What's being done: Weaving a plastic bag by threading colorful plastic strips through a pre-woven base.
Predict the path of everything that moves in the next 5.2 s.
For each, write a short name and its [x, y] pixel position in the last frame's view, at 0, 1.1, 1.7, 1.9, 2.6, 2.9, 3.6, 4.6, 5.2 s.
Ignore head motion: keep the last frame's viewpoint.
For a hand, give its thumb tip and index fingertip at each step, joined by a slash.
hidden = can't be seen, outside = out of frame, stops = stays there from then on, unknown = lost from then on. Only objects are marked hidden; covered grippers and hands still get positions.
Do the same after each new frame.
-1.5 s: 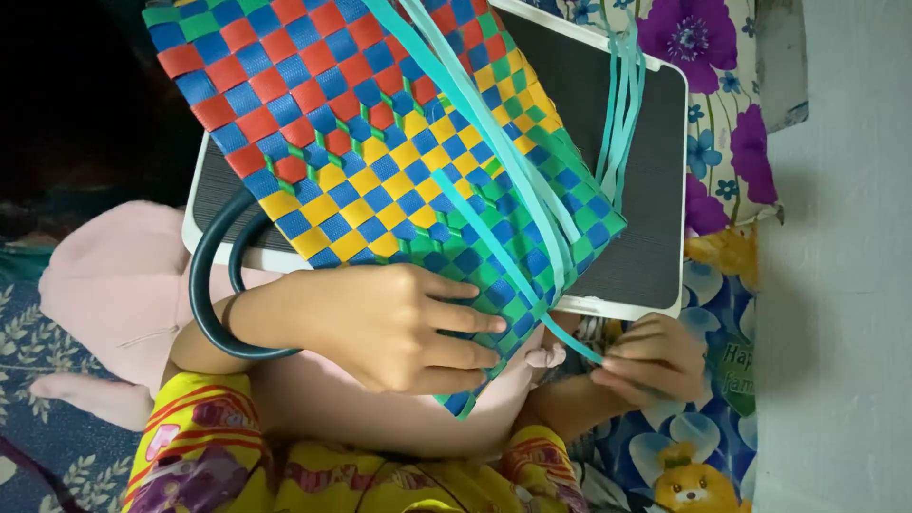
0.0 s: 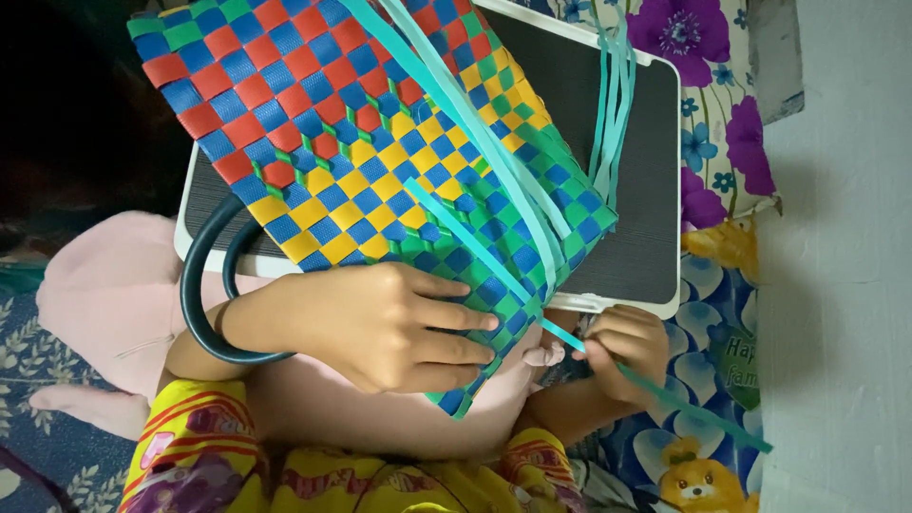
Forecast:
teal plastic strip: [576, 343] [567, 329] [554, 340] [548, 333] [539, 334] [545, 318] [526, 301] [519, 283] [501, 272]
right hand: [590, 343]/[578, 359] [628, 335]/[603, 344] [522, 344]/[530, 338] [528, 335]/[539, 328] [535, 348]/[533, 334] [535, 313]/[554, 338] [541, 331]/[537, 332] [544, 303]/[534, 348] [549, 308]/[547, 344]

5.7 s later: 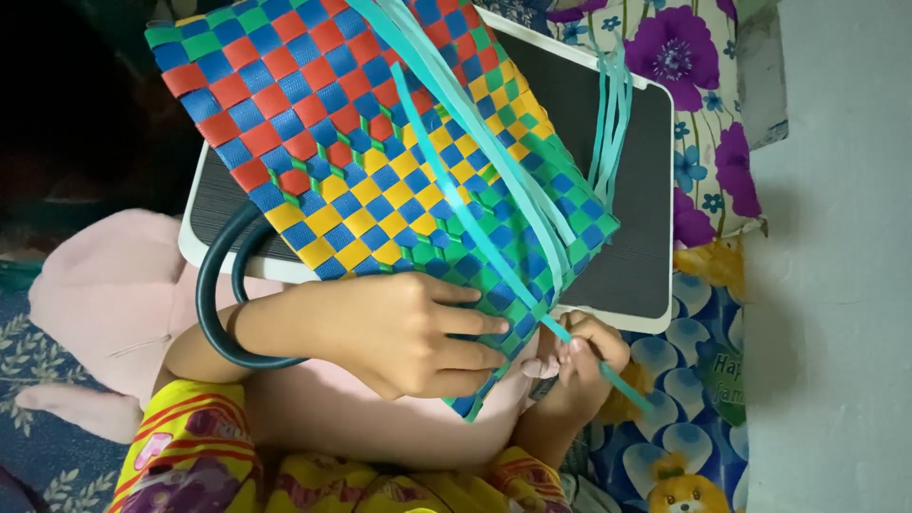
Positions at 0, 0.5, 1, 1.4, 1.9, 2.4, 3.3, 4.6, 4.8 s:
teal plastic strip: [492, 254] [493, 221] [483, 204] [483, 197] [469, 184] [464, 176] [463, 173] [425, 176] [488, 166]
right hand: [575, 328]/[576, 356] [581, 351]/[565, 375] [581, 349]/[557, 366] [557, 333]/[550, 360] [567, 334]/[570, 373] [578, 347]/[558, 350] [630, 357]/[604, 328] [635, 385]/[608, 330] [603, 402]/[584, 333]

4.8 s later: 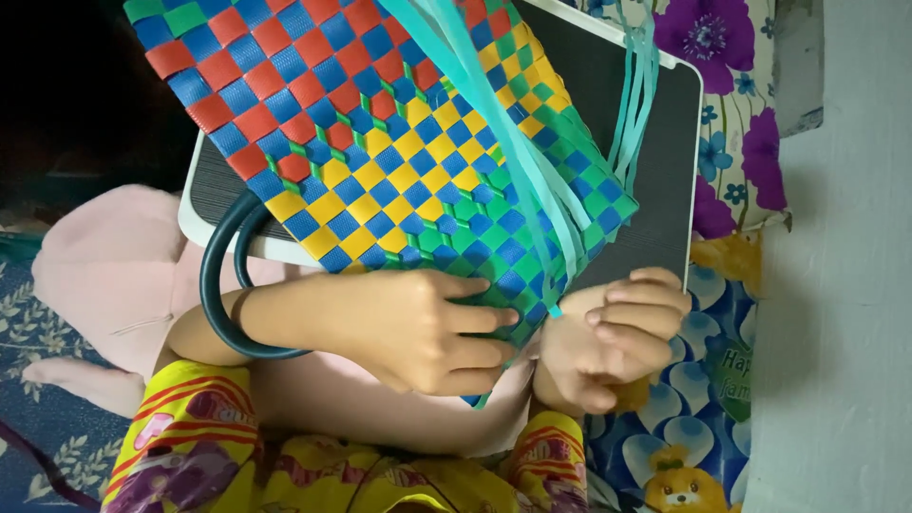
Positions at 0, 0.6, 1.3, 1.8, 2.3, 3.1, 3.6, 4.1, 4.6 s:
teal plastic strip: [506, 147] [478, 148] [473, 144] [445, 133] stops
right hand: [614, 404]/[598, 329] [659, 381]/[632, 339] [568, 328]/[548, 315] [583, 325]/[562, 310] [581, 330]/[561, 313] [594, 237]/[602, 244] [604, 240]/[612, 234] [620, 239]/[616, 237] [623, 234]/[617, 224]

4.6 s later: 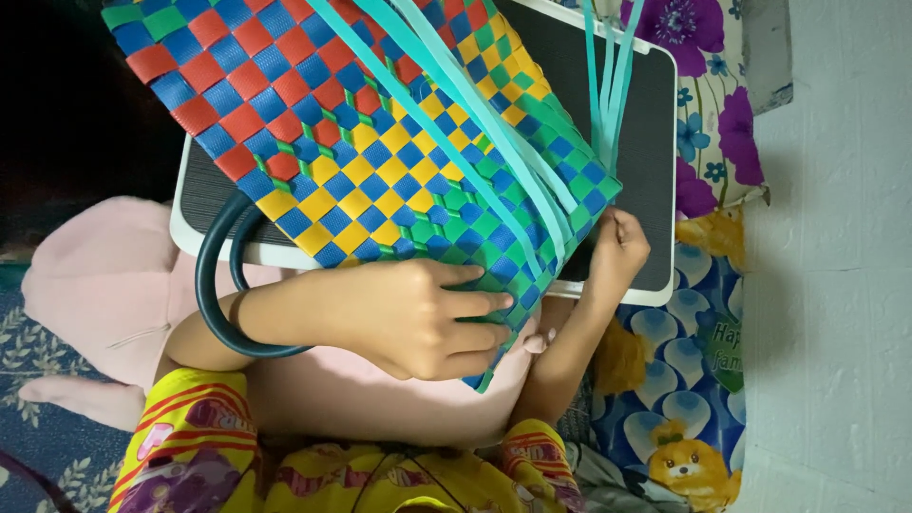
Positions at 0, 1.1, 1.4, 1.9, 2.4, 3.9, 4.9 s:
pale turquoise plastic strip: [617, 93] [637, 114] [591, 138] [442, 243] [508, 269] [549, 359] [542, 354]
right hand: [609, 218]/[603, 208] [659, 260]/[654, 254] [666, 316]/[647, 313] [698, 334]/[697, 325] [750, 355]/[752, 347] [567, 357]/[553, 365] [556, 359]/[550, 354]

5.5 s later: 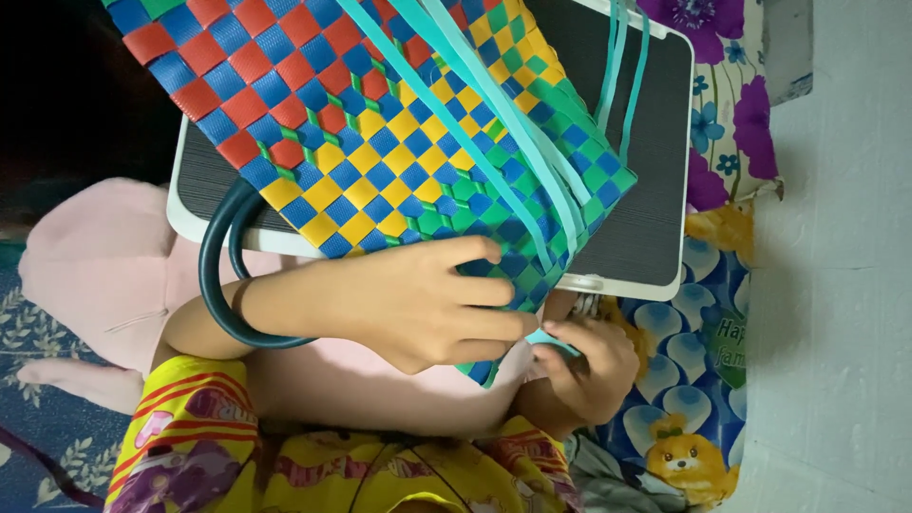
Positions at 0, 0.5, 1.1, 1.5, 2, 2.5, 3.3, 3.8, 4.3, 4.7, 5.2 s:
multicolored woven plastic bag: [398, 144] [400, 143] [402, 142] [404, 146] [398, 138] [396, 138] [391, 130] stops
pale turquoise plastic strip: [561, 346] [576, 329] [564, 312] [546, 299] [558, 303] [541, 297] [551, 309] [551, 299] [554, 305] [555, 302] [534, 281]
left hand: [489, 335]/[493, 328] [498, 346]/[477, 334] [499, 335]/[469, 334] [489, 336]/[441, 345] [492, 327]/[468, 319] [457, 387]/[470, 337] [410, 434]/[376, 352] [449, 329]/[412, 319] [431, 302]/[414, 299] [435, 293]/[417, 292] [431, 296]/[420, 294]
right hand: [536, 345]/[548, 325] [570, 311]/[574, 347] [573, 290]/[573, 345] [561, 279]/[547, 340] [570, 298]/[584, 339] [561, 283]/[559, 340] [568, 317]/[558, 347] [558, 310]/[551, 316] [558, 312]/[549, 329] [567, 308]/[574, 343] [541, 280]/[532, 341]

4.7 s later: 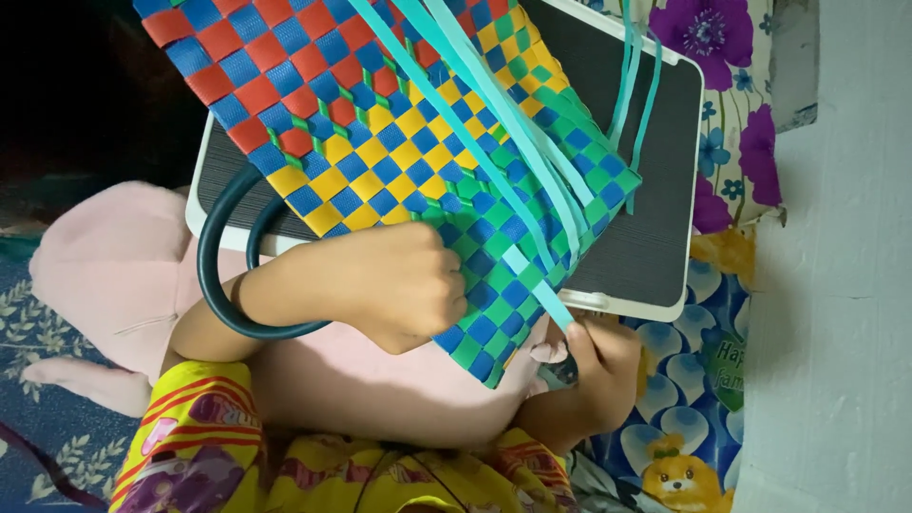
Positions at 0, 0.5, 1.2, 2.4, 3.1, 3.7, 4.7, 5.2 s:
pale turquoise plastic strip: [561, 318] [544, 297] [546, 290] [554, 301] [560, 290] [554, 287] [546, 285] [543, 279]
right hand: [574, 324]/[579, 359] [551, 296]/[539, 356] [551, 294]/[576, 332] [560, 309]/[587, 332] [573, 299]/[595, 329] [557, 296]/[579, 327] [567, 303]/[580, 330] [574, 305]/[605, 333]

